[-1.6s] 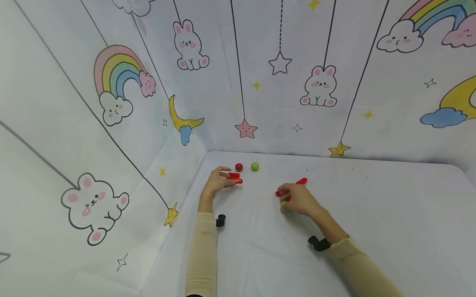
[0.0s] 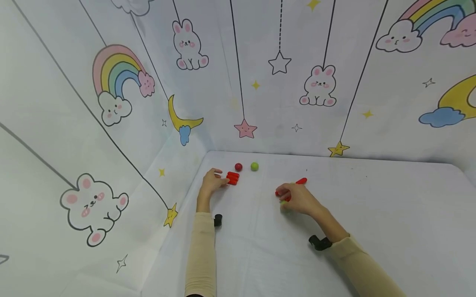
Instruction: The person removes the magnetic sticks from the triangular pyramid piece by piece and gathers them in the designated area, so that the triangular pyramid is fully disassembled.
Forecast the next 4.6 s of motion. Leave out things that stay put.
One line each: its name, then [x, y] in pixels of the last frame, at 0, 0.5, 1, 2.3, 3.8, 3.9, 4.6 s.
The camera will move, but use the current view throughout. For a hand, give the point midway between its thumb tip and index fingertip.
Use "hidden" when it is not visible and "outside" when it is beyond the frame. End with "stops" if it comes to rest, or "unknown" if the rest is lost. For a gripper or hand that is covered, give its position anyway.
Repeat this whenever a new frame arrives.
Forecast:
red magnetic stick: [280, 193] [281, 192] [281, 191] [281, 191] [236, 180] [234, 181] [230, 185]
left hand: [226, 176] [240, 172] [270, 184] [279, 187] [230, 173] [228, 174] [224, 178]
right hand: [280, 201] [285, 189] [290, 182] [286, 185] stops

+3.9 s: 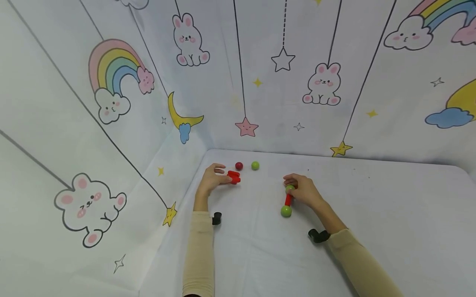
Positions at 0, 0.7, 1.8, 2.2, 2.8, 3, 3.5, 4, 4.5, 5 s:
red magnetic stick: [288, 200] [288, 200] [286, 199] [284, 197] [286, 199] [286, 199] [285, 199] [279, 197] stops
green magnetic ball: [286, 211] [286, 211] [278, 207] [274, 202] [276, 204] [275, 204] [275, 204] [270, 196] [269, 193] [264, 192]
left hand: [229, 173] [224, 177] [225, 174] [235, 172] [259, 180] [267, 187] [276, 191] [273, 189] [272, 188] [267, 185]
right hand: [288, 185] [288, 185] [290, 185] [292, 185] [293, 186] [291, 188] [283, 195] [280, 192] stops

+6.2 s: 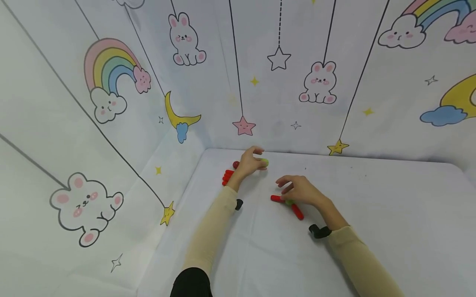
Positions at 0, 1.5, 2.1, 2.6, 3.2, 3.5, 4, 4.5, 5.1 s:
red magnetic stick: [277, 199] [277, 199] [276, 198] [274, 197] [273, 198] [272, 199] [270, 199] [251, 189] [238, 187]
left hand: [267, 158] [268, 157] [260, 156] [266, 175] [274, 189] [273, 190] [270, 190] [249, 180] [236, 179]

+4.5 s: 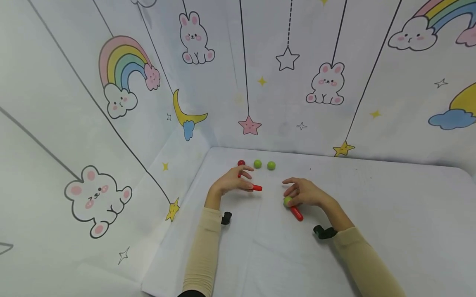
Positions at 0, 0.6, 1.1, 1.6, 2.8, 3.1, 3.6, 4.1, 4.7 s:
red magnetic stick: [256, 188] [244, 186] [235, 186] stops
red magnetic stick: [297, 214] [296, 214] [295, 214] [295, 214] [276, 206] [276, 205] [275, 201] [274, 200] [274, 197]
left hand: [254, 179] [241, 177] [232, 177] [230, 179] [227, 168] [231, 167] [260, 176] [277, 188] [278, 190]

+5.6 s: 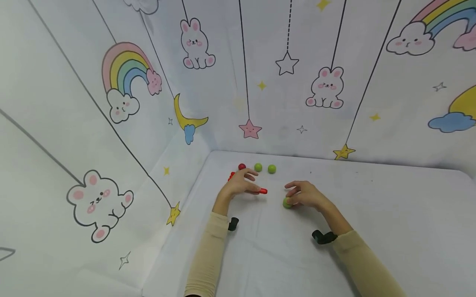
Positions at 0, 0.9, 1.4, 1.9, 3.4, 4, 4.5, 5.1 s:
red magnetic stick: [261, 191] [237, 189] [233, 193] [232, 194] [232, 195] hidden hidden hidden
green magnetic ball: [287, 203] [287, 203] [288, 202] [287, 203] [288, 189] [285, 173] [282, 169] [282, 169]
left hand: [261, 182] [235, 181] [232, 184] [230, 186] [245, 177] [251, 179] stops
right hand: [287, 195] [288, 196] [288, 196] [288, 196] [289, 184] [285, 169] [282, 168] [282, 168]

